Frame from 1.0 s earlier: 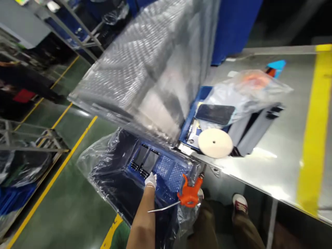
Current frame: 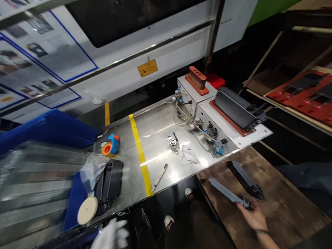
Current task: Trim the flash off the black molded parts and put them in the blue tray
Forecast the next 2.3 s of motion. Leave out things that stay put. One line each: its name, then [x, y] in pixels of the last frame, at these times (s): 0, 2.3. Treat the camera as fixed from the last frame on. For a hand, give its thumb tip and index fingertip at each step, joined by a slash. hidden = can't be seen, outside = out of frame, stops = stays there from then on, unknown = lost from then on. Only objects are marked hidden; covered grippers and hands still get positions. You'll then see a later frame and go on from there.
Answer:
black molded part: [230, 194] outside
flat trimming knife: [160, 177] outside
left hand: [156, 208]/[158, 211] outside
right hand: [237, 198]/[242, 200] outside

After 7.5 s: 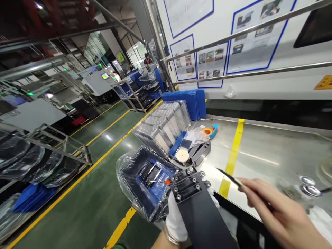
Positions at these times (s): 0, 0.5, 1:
black molded part: [200, 211] [204, 210] [208, 209]
flat trimming knife: [239, 185] [220, 193] [228, 182]
right hand: [223, 184]/[220, 174] [228, 201]/[219, 192] [234, 198]/[226, 185]

